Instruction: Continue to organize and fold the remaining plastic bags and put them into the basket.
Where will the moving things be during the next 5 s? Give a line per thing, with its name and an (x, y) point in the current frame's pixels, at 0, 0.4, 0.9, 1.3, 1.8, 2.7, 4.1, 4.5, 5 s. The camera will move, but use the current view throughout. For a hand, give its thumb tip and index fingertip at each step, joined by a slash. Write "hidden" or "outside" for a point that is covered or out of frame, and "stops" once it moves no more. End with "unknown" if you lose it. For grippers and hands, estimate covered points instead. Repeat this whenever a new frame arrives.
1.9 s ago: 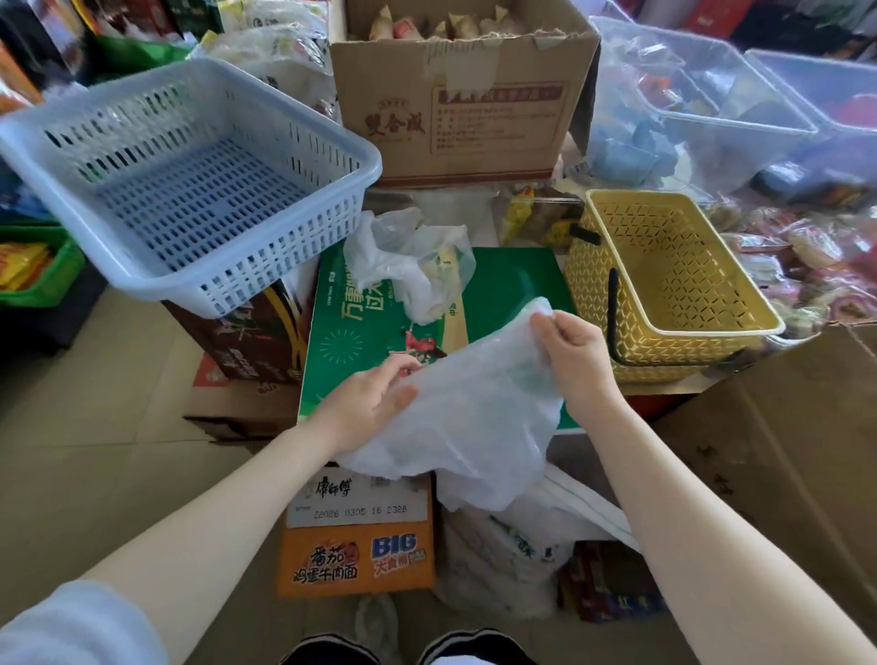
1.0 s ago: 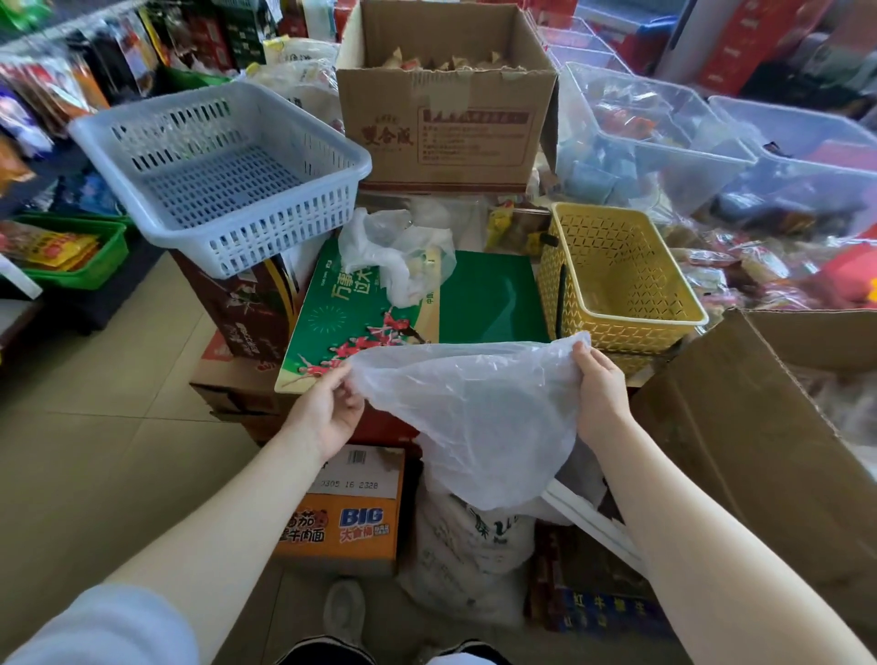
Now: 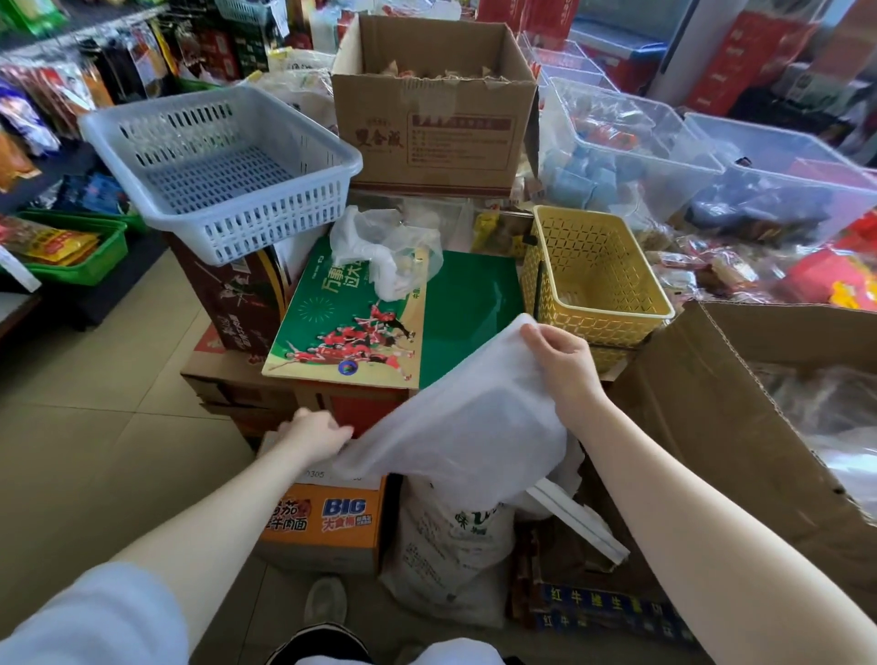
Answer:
translucent white plastic bag: (463, 422) (442, 431) (448, 478) (480, 428) (478, 433) (435, 450) (480, 439) (495, 439) (458, 403)
left hand: (352, 421)/(338, 434) (441, 343)/(428, 362) (352, 368)/(346, 370) (472, 377)/(453, 380) (468, 412)/(452, 382) (372, 339)/(384, 337) (435, 411)/(427, 415) (456, 397)/(478, 432) (445, 388)/(432, 400)
right hand: (523, 323)/(511, 334) (452, 368)/(456, 356) (499, 390)/(509, 394) (472, 376)/(475, 369) (496, 357)/(510, 361) (486, 400)/(507, 407) (555, 317)/(524, 292) (546, 311)/(529, 291) (534, 323)/(532, 327)

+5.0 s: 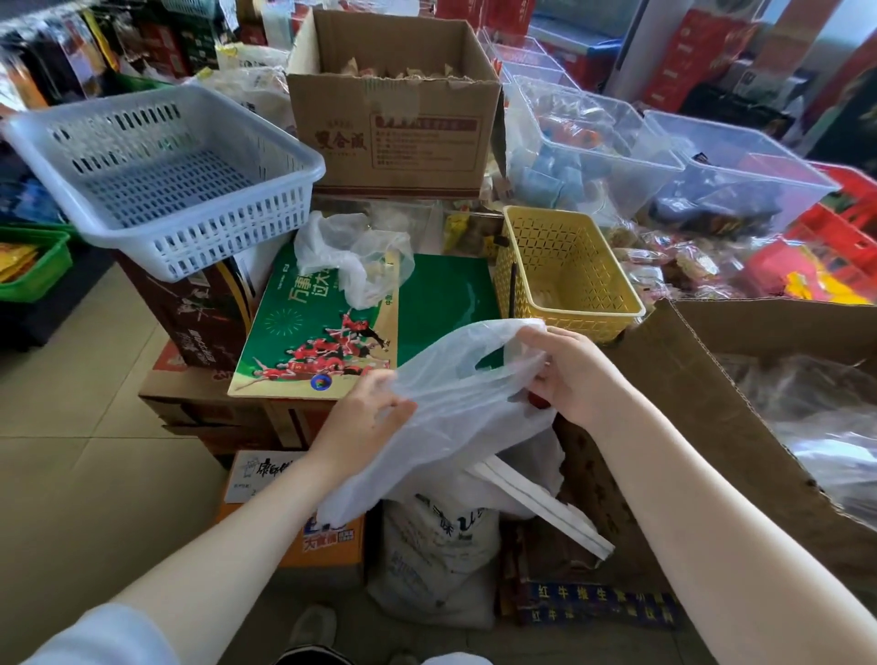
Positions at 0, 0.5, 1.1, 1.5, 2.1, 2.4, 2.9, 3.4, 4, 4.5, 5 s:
translucent white plastic bag: (438, 418) (435, 454) (394, 458) (356, 448) (356, 399) (314, 363) (305, 381) (314, 397) (337, 409) (328, 388) (302, 376)
left hand: (424, 405)/(410, 415) (417, 438)/(406, 439) (358, 421)/(382, 427) (382, 385)/(379, 394) (307, 341)/(306, 345) (309, 302)/(312, 291) (271, 288)/(287, 290) (350, 351)/(325, 352) (362, 386)/(360, 369) (350, 343)/(365, 352) (372, 309)/(374, 302)
right hand: (512, 332)/(509, 336) (523, 329)/(525, 329) (525, 341)/(519, 353) (392, 386)/(385, 349) (419, 367)/(424, 378) (348, 358)/(357, 340) (380, 369)/(389, 386) (392, 396)/(411, 401) (387, 347)/(393, 336) (404, 317)/(393, 305) (387, 302)/(386, 307)

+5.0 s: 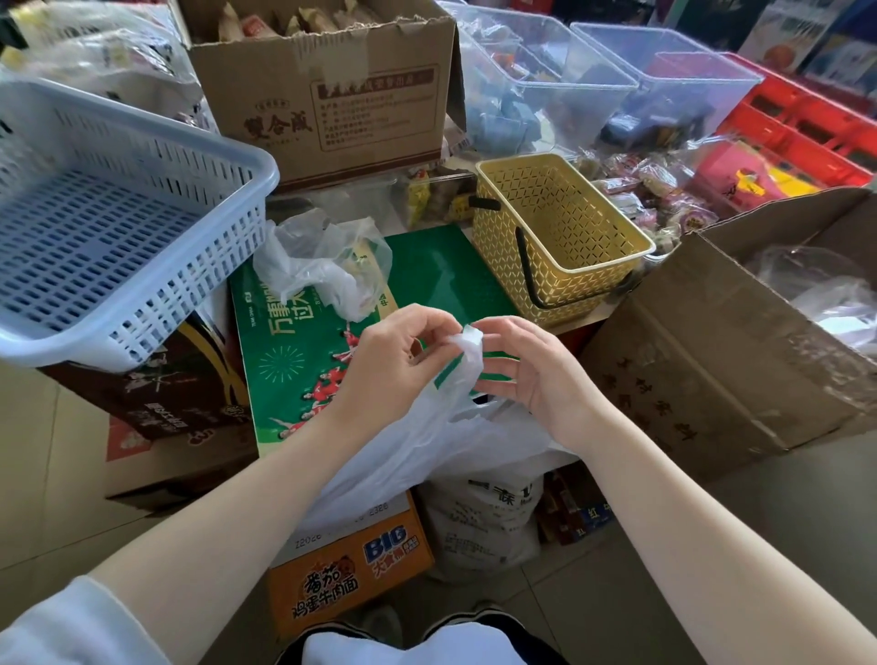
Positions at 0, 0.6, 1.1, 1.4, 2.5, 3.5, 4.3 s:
translucent white plastic bag: (411, 446) (440, 456) (437, 458) (420, 450) (416, 412) (390, 366) (371, 325)
left hand: (461, 342)/(459, 333) (452, 361)/(446, 354) (443, 338)/(433, 337) (437, 341)/(442, 336) (441, 396)/(425, 363) (349, 287)/(337, 299) (394, 400)/(380, 373)
right hand: (485, 331)/(468, 333) (499, 371)/(493, 372) (490, 338)/(482, 316) (470, 347)/(455, 336) (453, 299)/(451, 310) (491, 257)/(473, 234) (449, 371)/(441, 346)

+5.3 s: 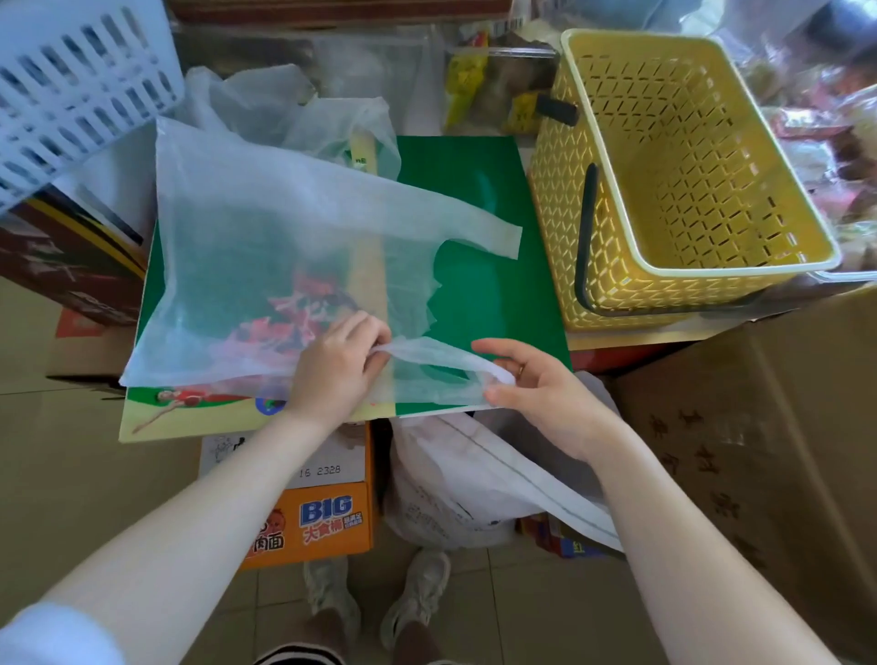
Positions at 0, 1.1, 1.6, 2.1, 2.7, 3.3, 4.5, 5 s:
translucent white plastic bag: (308, 267) (323, 290) (284, 297) (314, 274) (323, 295) (323, 304) (333, 297) (350, 316)
left hand: (393, 346)/(382, 345) (339, 392)/(355, 370) (289, 374)/(308, 352) (251, 362)/(257, 365) (230, 419)/(245, 386) (282, 444)/(289, 349) (386, 389)/(372, 327) (259, 350)/(273, 336)
right hand: (478, 395)/(471, 348) (464, 382)/(474, 334) (378, 397)/(406, 341) (365, 351)/(370, 323) (390, 399)/(366, 370) (390, 428)/(411, 377) (427, 405)/(441, 354) (324, 449)/(317, 372)

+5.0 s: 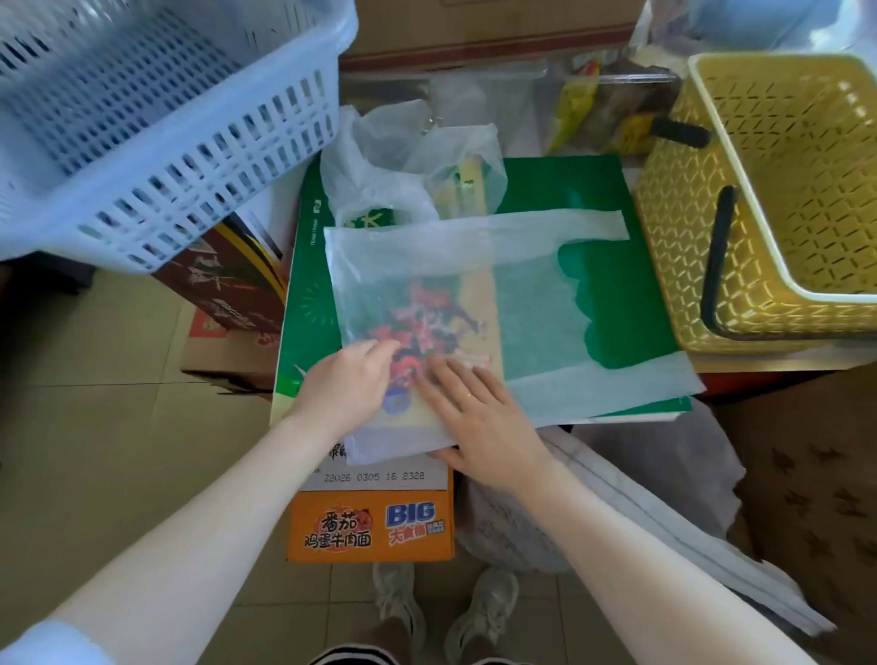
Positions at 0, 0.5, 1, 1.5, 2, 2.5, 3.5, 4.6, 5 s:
translucent white plastic bag: (466, 329) (464, 325) (410, 362) (423, 360) (431, 357) (429, 352) (455, 358) stops
left hand: (388, 356)/(396, 345) (387, 315)/(370, 266) (338, 399)/(352, 370) (322, 334)/(315, 324) (399, 347)/(386, 322) (413, 378)/(384, 289) (472, 405)/(441, 300) (414, 395)/(390, 293) (423, 387)/(393, 310)
right hand: (435, 452)/(431, 379) (476, 421)/(451, 374) (412, 361)/(438, 378) (414, 299)/(419, 288) (443, 304)/(455, 306) (448, 306)/(463, 307) (584, 341)/(604, 354) (535, 383)/(595, 345) (579, 386)/(619, 356)

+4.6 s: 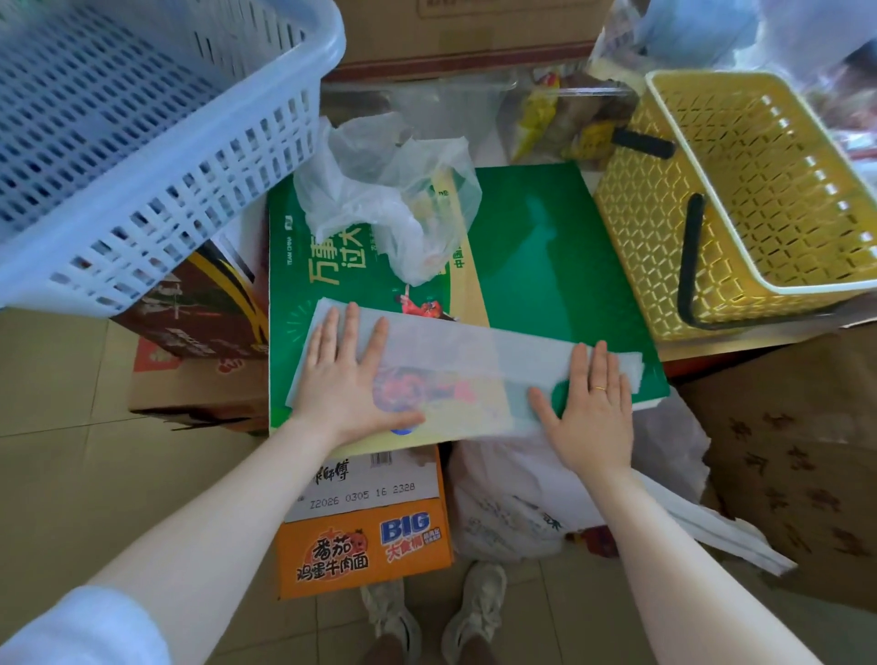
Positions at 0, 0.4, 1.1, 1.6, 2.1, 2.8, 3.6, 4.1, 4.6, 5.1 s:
translucent white plastic bag: (445, 377) (452, 375) (469, 370) (460, 394) (415, 375) (411, 378) (411, 372) (408, 369) (420, 371) (411, 371)
left hand: (422, 414)/(382, 311) (433, 406)/(386, 328) (513, 451)/(527, 414) (438, 404)/(421, 395) (393, 401)/(392, 434) (416, 336)/(419, 293) (415, 331)/(409, 289) (423, 469)/(389, 393) (377, 443)/(386, 403) (366, 401)/(378, 430)
right hand: (536, 387)/(583, 344) (576, 386)/(606, 353) (572, 392)/(574, 377) (561, 418)/(527, 403) (452, 335)/(459, 362) (454, 329)/(466, 349) (424, 386)/(435, 348) (433, 387)/(438, 330) (506, 377)/(461, 356) (460, 404)/(453, 393)

